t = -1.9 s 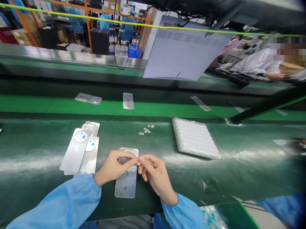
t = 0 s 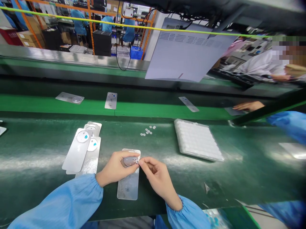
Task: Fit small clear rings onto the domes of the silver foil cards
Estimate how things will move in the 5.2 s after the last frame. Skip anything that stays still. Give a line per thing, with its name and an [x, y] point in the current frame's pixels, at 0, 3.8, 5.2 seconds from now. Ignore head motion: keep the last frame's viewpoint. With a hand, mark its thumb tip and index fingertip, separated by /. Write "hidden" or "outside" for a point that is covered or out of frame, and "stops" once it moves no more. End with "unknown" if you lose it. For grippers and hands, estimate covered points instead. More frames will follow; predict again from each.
silver foil card with dome: [129, 176] [92, 101] [92, 101]
silver foil card with dome: [111, 101] hidden [122, 170]
right hand: [139, 161]/[137, 166] [121, 139]/[119, 146] [128, 152]/[124, 153]

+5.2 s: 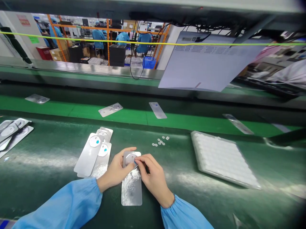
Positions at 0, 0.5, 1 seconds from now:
right hand: [138, 162]/[134, 162] [176, 170]/[174, 174] [211, 205]/[209, 195]

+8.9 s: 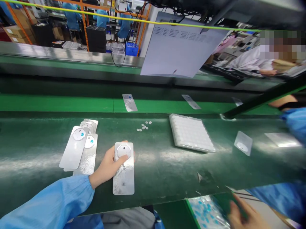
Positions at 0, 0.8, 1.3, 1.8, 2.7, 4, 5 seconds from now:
silver foil card with dome: [124, 169] [121, 169] [122, 163] [124, 168] [120, 171] [120, 170] [117, 175]
small clear ring: hidden [146, 127] [144, 192] [144, 167] [133, 162] [132, 161] [129, 160]
left hand: [130, 155]/[127, 142] [129, 154]/[125, 139] [128, 156]/[123, 140] [128, 158]/[128, 146] [132, 164]/[136, 162] [129, 165]/[133, 153] [131, 163]/[123, 139]
right hand: [211, 186]/[209, 185] [148, 134]/[145, 130] [146, 209]/[141, 197] [146, 169]/[141, 171] [132, 164]/[132, 168] [132, 161]/[134, 168] [127, 161]/[138, 160]

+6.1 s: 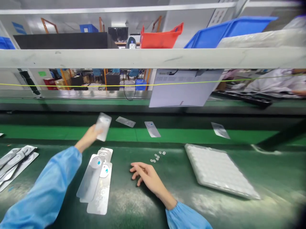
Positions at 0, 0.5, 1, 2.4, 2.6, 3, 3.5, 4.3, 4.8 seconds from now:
silver foil card with dome: [103, 127] [129, 181] [129, 185] [131, 190] [127, 191] [129, 187] [131, 193] [131, 205] [131, 201]
small clear ring: hidden hidden hidden hidden [155, 164] outside [153, 207] [145, 192] [144, 191]
left hand: [110, 131]/[110, 130] [133, 168]/[132, 167] [136, 175]/[134, 178] [135, 175]/[137, 173] [135, 175]/[137, 171] [135, 174]/[132, 164] [137, 182]/[137, 172] [144, 194]/[147, 199] [144, 194]/[147, 189]
right hand: [134, 165]/[130, 167] [130, 188]/[136, 199] [140, 180]/[133, 173] [185, 191]/[182, 189] [155, 168]/[151, 168] outside [153, 207]/[152, 213] [144, 194]/[145, 199] [144, 191]/[145, 201]

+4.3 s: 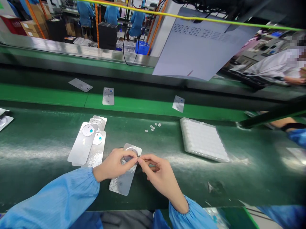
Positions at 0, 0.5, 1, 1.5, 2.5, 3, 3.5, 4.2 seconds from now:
silver foil card with dome: [125, 170] [126, 167] [126, 168] [127, 168] [128, 165] [122, 95] [112, 94] [112, 94]
silver foil card with dome: [109, 96] [109, 96] [109, 96] [109, 96] [109, 96] [109, 96] [118, 129] [129, 165]
left hand: [137, 159]/[139, 163] [137, 159]/[139, 155] [137, 161]/[140, 156] [134, 160]/[138, 146] [135, 154]/[128, 137] [124, 84]/[121, 82] unknown
right hand: [137, 160]/[137, 163] [139, 158]/[138, 165] [139, 159]/[138, 164] [137, 155]/[136, 159] [140, 151]/[145, 157] [146, 151]/[141, 159] [142, 151]/[135, 157] [146, 161]/[137, 161]

